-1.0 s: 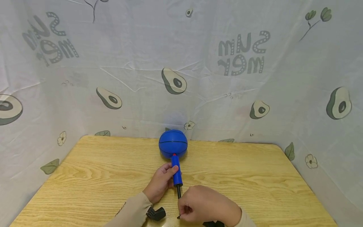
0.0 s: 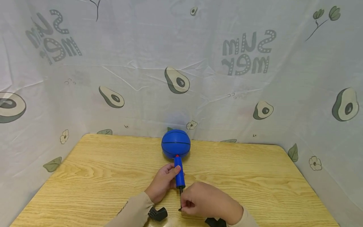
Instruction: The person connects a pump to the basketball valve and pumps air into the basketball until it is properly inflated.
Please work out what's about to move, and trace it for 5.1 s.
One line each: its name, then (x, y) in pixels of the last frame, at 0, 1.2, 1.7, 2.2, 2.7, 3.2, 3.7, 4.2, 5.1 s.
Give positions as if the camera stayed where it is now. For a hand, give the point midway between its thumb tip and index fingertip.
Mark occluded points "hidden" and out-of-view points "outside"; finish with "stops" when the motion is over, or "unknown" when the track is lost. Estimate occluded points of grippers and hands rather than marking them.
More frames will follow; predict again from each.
right hand: (187, 210) (187, 199) (190, 208) (189, 217) (188, 199) (188, 211) (186, 225) (189, 209) (187, 216)

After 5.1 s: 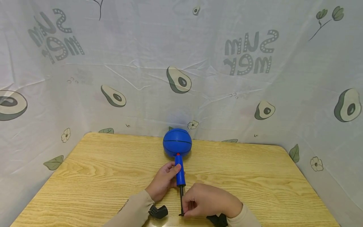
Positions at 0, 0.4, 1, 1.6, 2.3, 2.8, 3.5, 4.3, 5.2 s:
right hand: (188, 216) (189, 214) (189, 199) (186, 215) (189, 200) (187, 213) (189, 214) (188, 205) (187, 214)

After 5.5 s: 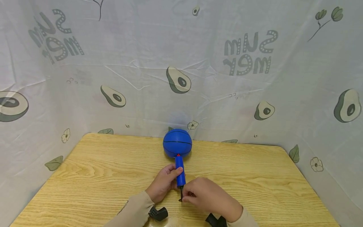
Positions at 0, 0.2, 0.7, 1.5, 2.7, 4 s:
right hand: (186, 201) (186, 199) (187, 217) (187, 207) (185, 226) (186, 212)

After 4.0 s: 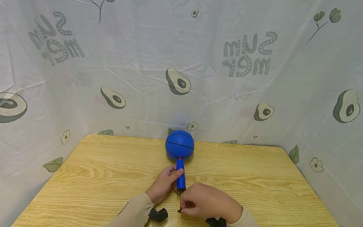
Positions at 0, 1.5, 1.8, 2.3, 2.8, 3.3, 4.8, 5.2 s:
right hand: (186, 213) (189, 202) (189, 209) (188, 216) (189, 211) (189, 200) (189, 209) (190, 200)

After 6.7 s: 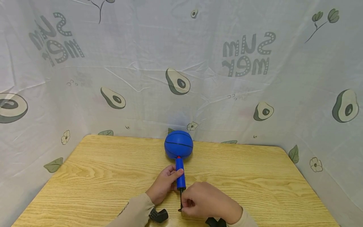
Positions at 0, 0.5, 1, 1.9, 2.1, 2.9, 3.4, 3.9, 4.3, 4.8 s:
right hand: (188, 210) (186, 201) (187, 215) (188, 214) (188, 204) (188, 218) (186, 223) (186, 202) (188, 209) outside

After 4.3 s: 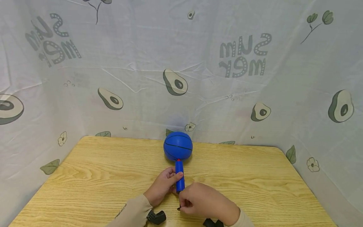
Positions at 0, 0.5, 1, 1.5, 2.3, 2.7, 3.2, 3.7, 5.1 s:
right hand: (186, 210) outside (186, 221) (184, 203) outside (184, 220) (185, 203) (184, 213) (184, 203)

